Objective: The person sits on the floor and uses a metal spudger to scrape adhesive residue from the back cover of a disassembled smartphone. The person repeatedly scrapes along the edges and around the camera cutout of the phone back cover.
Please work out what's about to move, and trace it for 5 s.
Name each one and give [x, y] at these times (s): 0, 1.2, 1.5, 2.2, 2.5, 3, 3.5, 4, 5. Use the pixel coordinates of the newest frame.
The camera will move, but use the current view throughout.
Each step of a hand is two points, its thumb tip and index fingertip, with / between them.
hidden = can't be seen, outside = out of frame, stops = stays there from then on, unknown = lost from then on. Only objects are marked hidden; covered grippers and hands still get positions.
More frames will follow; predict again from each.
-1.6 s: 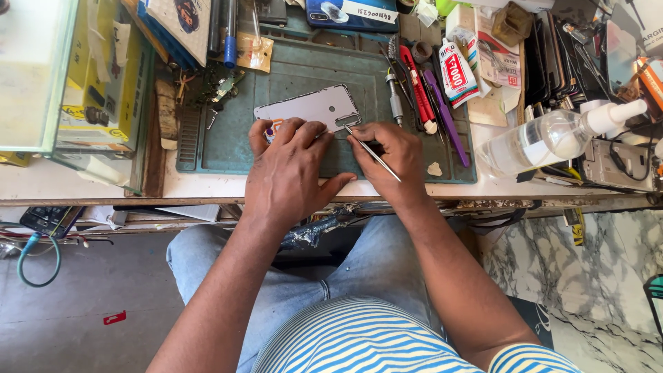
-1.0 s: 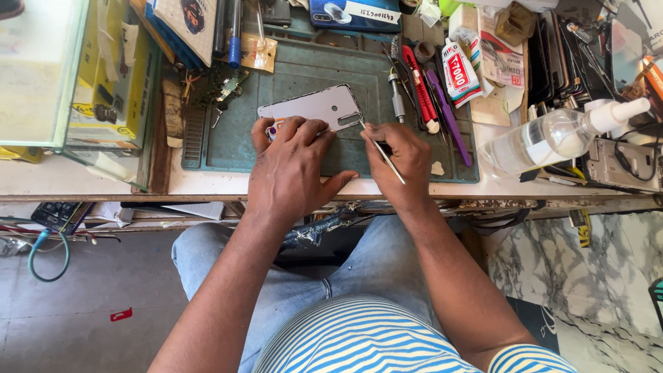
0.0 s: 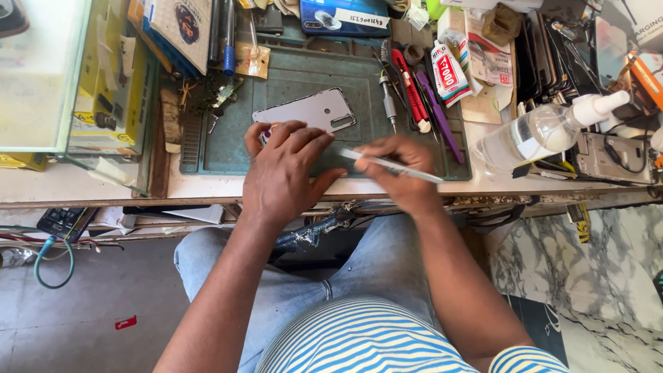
metal tweezers (spudger tool): [392, 166] [377, 151] [374, 151] [376, 151] [372, 151] [372, 148] [370, 144] [377, 139] [382, 135]
left hand: [342, 172]/[329, 138] [353, 208]/[331, 134] stops
right hand: [362, 163]/[371, 157] [357, 136]/[363, 130] [355, 135]/[361, 131] [357, 134]/[362, 130] [355, 132]/[360, 129] [355, 132]/[359, 127] [353, 126]/[358, 123] [354, 126]/[361, 124] [355, 127]/[363, 121]

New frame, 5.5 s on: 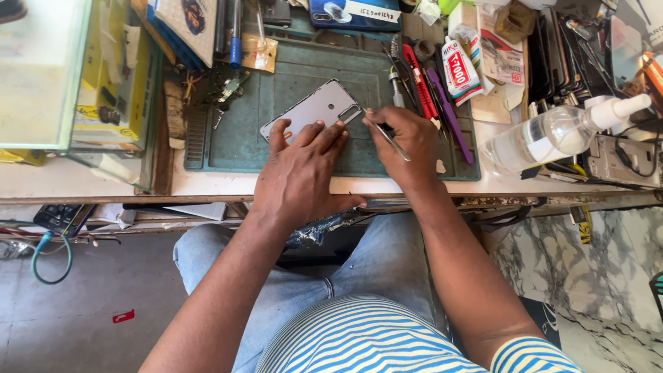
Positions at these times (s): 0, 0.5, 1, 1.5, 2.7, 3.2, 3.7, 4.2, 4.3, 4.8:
silver-grey phone back cover: [310, 117] [310, 116] [311, 116] [316, 118] [319, 128] [316, 124] [308, 121] [304, 118] stops
metal tweezers (spudger tool): [385, 136] [398, 129] [418, 136] [399, 159] [421, 138] [415, 127] [400, 158] [385, 161] stops
left hand: [361, 207]/[337, 132] [361, 208]/[339, 131] [363, 203]/[340, 129] [343, 170]/[341, 161] [334, 157]/[320, 126] [311, 143]/[299, 105] [351, 171]/[341, 130] [360, 186]/[342, 133] stops
right hand: [366, 120]/[368, 115] [380, 111]/[382, 107] [387, 120]/[393, 118] [368, 168]/[373, 161] [395, 129]/[397, 127] [393, 117]/[398, 101] [375, 147]/[380, 138] [366, 150]/[372, 143] stops

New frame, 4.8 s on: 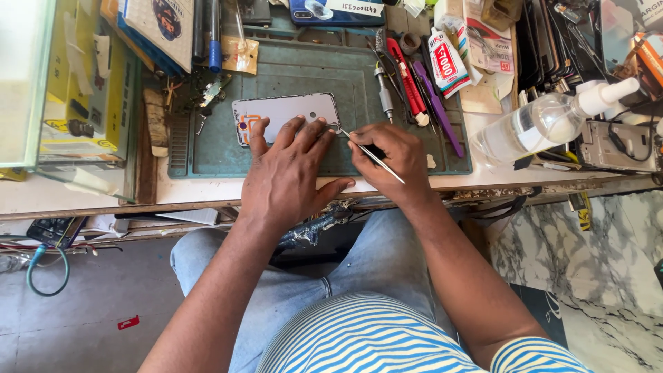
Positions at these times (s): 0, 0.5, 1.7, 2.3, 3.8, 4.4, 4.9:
metal tweezers (spudger tool): [372, 155] [368, 154] [372, 152] [372, 158] [401, 146] [411, 147] [378, 155]
left hand: [348, 184]/[327, 131] [349, 183]/[328, 132] [349, 184]/[329, 131] [350, 184]/[328, 130] [350, 182]/[329, 132] [339, 184]/[332, 179] [353, 197]/[328, 134]
right hand: [352, 145]/[357, 138] [351, 143]/[355, 137] [350, 137]/[355, 130] [351, 144]/[360, 139] [372, 130]/[378, 123] [374, 149]/[378, 144] [351, 145]/[359, 142]

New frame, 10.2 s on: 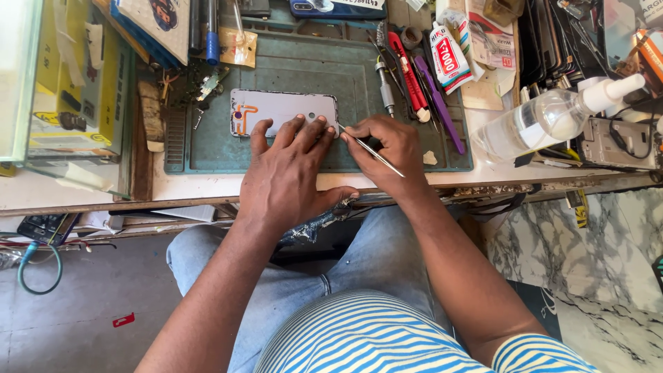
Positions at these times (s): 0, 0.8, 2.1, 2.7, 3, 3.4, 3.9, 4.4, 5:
metal tweezers (spudger tool): [371, 150] [369, 149] [366, 147] [370, 146] [367, 145] [368, 146] [374, 138] [393, 139] [419, 137]
left hand: [358, 196]/[326, 129] [358, 197]/[326, 131] [357, 195]/[326, 129] [358, 197]/[326, 130] [358, 196]/[326, 129] [357, 196]/[325, 129] [358, 197]/[327, 130] [347, 176]/[327, 129] [330, 184]/[332, 181]
right hand: [346, 136]/[351, 132] [345, 134]/[350, 130] [343, 132]/[348, 126] [344, 132]/[351, 127] [343, 130]/[349, 125] [343, 132]/[349, 127] [346, 126]/[353, 119] [361, 128]/[365, 117] [391, 135]/[391, 131]

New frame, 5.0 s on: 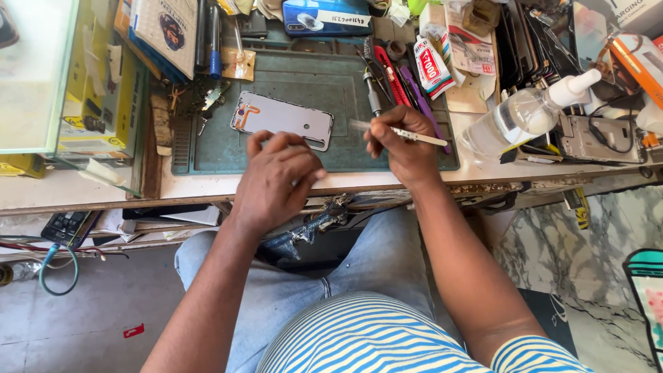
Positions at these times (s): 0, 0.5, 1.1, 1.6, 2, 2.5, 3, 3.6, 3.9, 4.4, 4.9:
metal tweezers (spudger tool): [401, 134] [367, 145] [360, 155] stops
left hand: [319, 178]/[320, 175] [315, 145]/[303, 99] [318, 146]/[303, 114] stops
right hand: [374, 132]/[375, 129] [343, 141]/[345, 132] [339, 146]/[343, 140] [338, 145]/[345, 140] [338, 143]/[343, 138] stops

